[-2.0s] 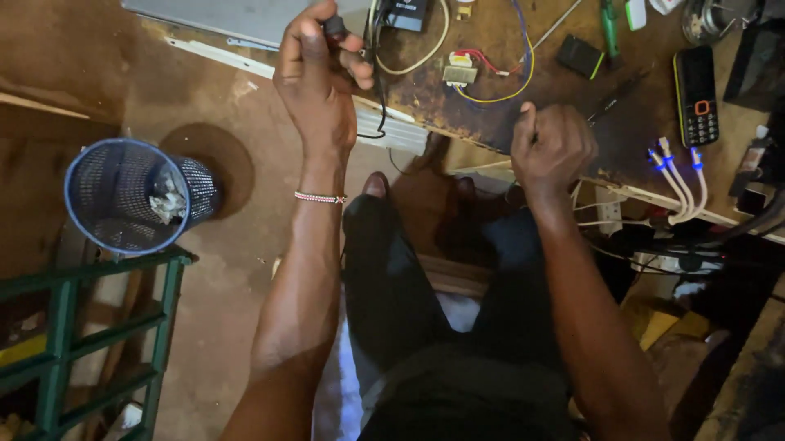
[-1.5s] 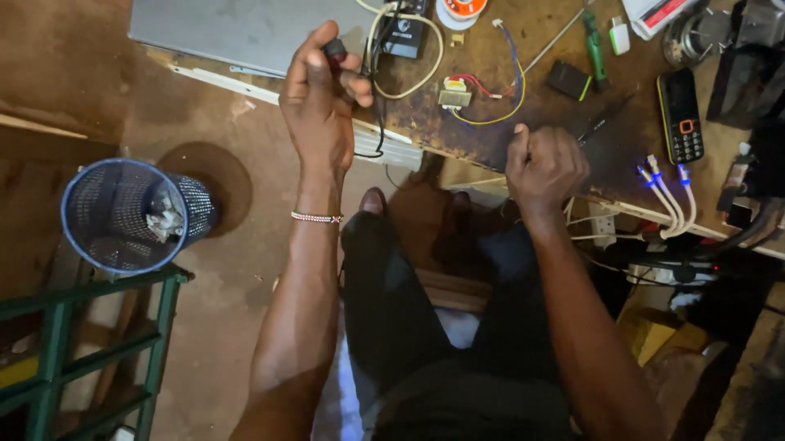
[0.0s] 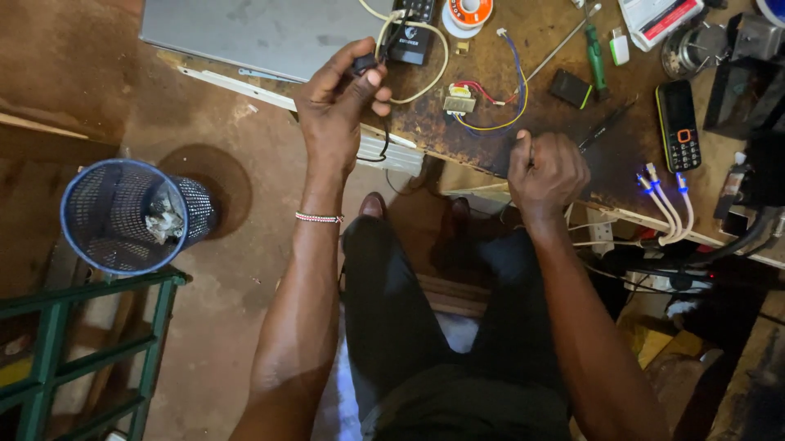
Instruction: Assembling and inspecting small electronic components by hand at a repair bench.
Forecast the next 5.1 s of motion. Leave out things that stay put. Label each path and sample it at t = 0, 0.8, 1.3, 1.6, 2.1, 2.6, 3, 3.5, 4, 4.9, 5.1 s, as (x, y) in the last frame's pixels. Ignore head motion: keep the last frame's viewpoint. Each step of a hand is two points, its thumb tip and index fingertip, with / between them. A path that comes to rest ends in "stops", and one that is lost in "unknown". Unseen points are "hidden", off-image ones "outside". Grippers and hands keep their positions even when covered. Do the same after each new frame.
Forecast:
left hand: (378, 76)/(368, 44) (362, 68)/(357, 36) (364, 81)/(368, 55) (366, 67)/(356, 33) (354, 68)/(351, 30) (350, 68)/(358, 36) (361, 68)/(362, 43) (369, 70)/(362, 38) (379, 75)/(369, 38) (376, 84)/(378, 44) (367, 80)/(381, 43)

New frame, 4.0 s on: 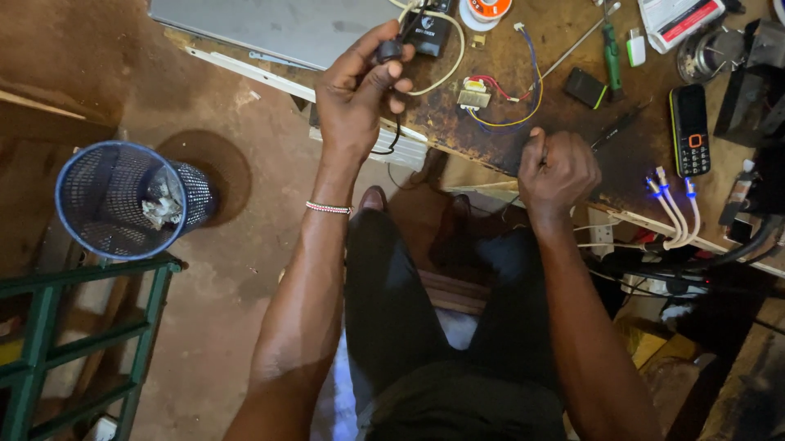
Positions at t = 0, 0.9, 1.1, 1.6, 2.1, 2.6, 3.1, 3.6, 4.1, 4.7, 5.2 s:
small black round switch with red button: (389, 50) (373, 58) (371, 57) (379, 68) (382, 63) (384, 65) (376, 62) (375, 68) (367, 68) stops
left hand: (397, 64)/(388, 25) (393, 73)/(397, 31) (384, 68)/(400, 30) (365, 64)/(405, 60) (408, 68)/(410, 55) (404, 68)/(404, 75) (389, 70)/(397, 74) (383, 80)/(392, 85) (373, 76)/(385, 92) (384, 81)/(389, 84) (375, 80)/(384, 92)

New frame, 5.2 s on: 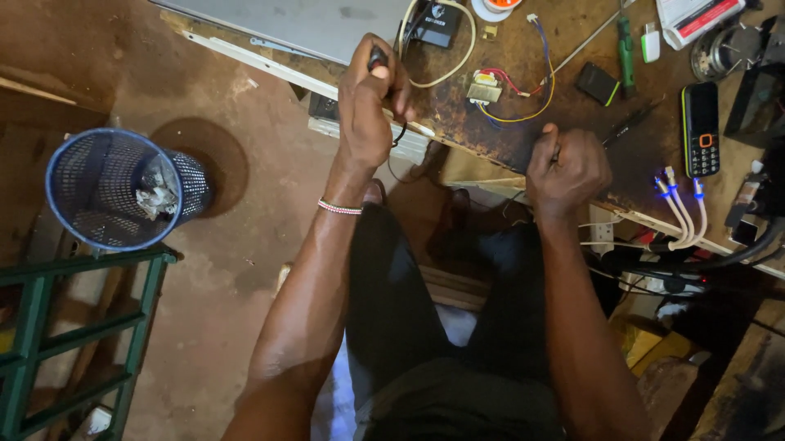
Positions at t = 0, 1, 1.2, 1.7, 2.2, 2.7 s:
small black round switch with red button: (378, 58) (435, 84) (497, 122) (506, 139) (516, 139) (507, 140)
left hand: (387, 70)/(395, 84) (436, 98)/(454, 103) (498, 129)/(512, 147) (513, 147)/(519, 145) (524, 148)/(531, 135) (514, 152)/(522, 141)

